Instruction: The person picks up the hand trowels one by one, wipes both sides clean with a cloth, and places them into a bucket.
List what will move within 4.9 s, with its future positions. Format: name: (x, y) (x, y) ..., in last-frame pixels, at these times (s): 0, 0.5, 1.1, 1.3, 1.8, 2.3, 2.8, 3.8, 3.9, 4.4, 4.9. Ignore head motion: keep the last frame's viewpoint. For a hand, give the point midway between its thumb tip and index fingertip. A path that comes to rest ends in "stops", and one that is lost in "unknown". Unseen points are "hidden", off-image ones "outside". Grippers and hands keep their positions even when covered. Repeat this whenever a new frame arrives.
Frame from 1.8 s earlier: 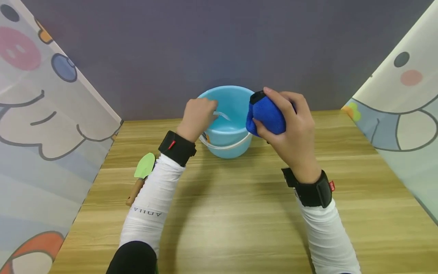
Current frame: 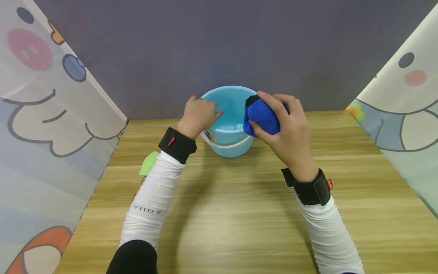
blue cloth with black trim: (263, 116) (259, 118) (258, 118) (259, 118) (258, 119) (260, 119) (257, 119) (260, 119) (260, 120) (242, 127) (239, 127)
purple trowel with pink handle: hidden hidden (158, 178) (158, 178) (158, 178) (162, 176) (169, 166) (218, 132) (223, 134) (220, 132) (217, 130)
left hand: (214, 115) (211, 110) (170, 144) (155, 167) (150, 193) (153, 194) (156, 183) (201, 143) (208, 144) (219, 138) (213, 134)
right hand: (257, 108) (254, 110) (253, 110) (254, 110) (252, 112) (253, 113) (251, 113) (256, 112) (253, 114) (229, 129) (226, 130)

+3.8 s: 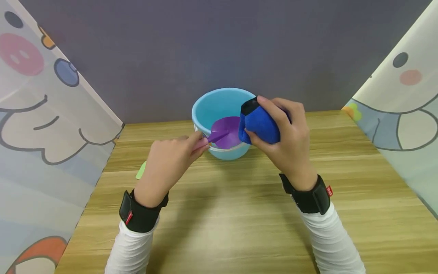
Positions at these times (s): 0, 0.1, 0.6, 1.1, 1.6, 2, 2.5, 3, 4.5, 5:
blue cloth with black trim: (259, 123) (260, 124) (241, 131) (238, 131) (236, 129) (237, 131) (246, 126) (248, 126) (258, 119) (265, 116)
purple trowel with pink handle: (216, 137) (222, 138) (219, 137) (215, 135) (211, 133) (214, 131) (214, 126) stops
left hand: (199, 148) (207, 148) (217, 142) (211, 139) (207, 137) (205, 138) (202, 135) stops
right hand: (254, 116) (252, 119) (227, 134) (224, 134) (226, 131) (229, 133) (237, 125) (240, 124) (253, 115) (261, 110)

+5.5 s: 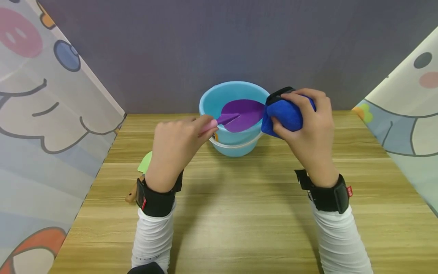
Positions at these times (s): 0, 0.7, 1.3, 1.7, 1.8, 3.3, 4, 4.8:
blue cloth with black trim: (286, 113) (283, 115) (263, 125) (255, 126) (253, 127) (247, 134) stops
purple trowel with pink handle: (227, 119) (227, 121) (229, 123) (230, 126) (227, 129) (225, 135) stops
left hand: (211, 126) (212, 128) (216, 131) (219, 133) (220, 133) (219, 140) stops
right hand: (282, 105) (279, 108) (255, 125) (248, 127) (243, 129) (240, 137) (241, 136) (243, 133)

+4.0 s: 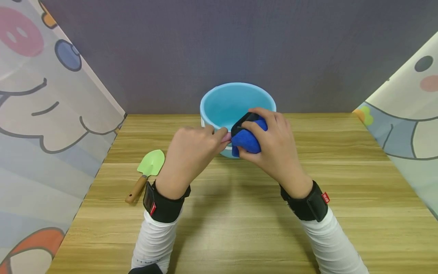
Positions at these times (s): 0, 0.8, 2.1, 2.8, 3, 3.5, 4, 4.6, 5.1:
blue cloth with black trim: (248, 135) (250, 133) (251, 132) (258, 129) (259, 129) (260, 128) (263, 126) (272, 122) (280, 120)
purple trowel with pink handle: (227, 137) (228, 135) (229, 130) (232, 127) (232, 127) (231, 126) (230, 124) (228, 123) (224, 120)
left hand: (220, 142) (221, 139) (216, 138) (216, 136) (216, 136) (214, 135) (211, 134) (211, 131) (204, 130)
right hand: (241, 137) (244, 134) (245, 133) (251, 130) (253, 128) (254, 127) (259, 123) (269, 118) (278, 113)

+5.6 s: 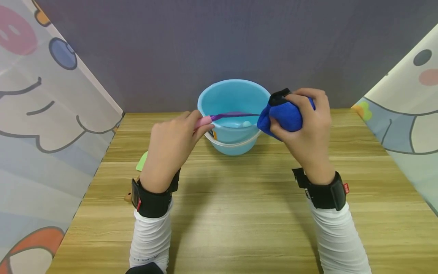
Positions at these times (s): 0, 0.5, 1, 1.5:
blue cloth with black trim: (285, 114) (290, 117) (268, 125) (241, 131)
purple trowel with pink handle: (220, 116) (222, 123) (229, 126) hidden
left hand: (203, 127) (205, 130) (213, 132) (214, 128)
right hand: (283, 106) (288, 106) (261, 121) (232, 134)

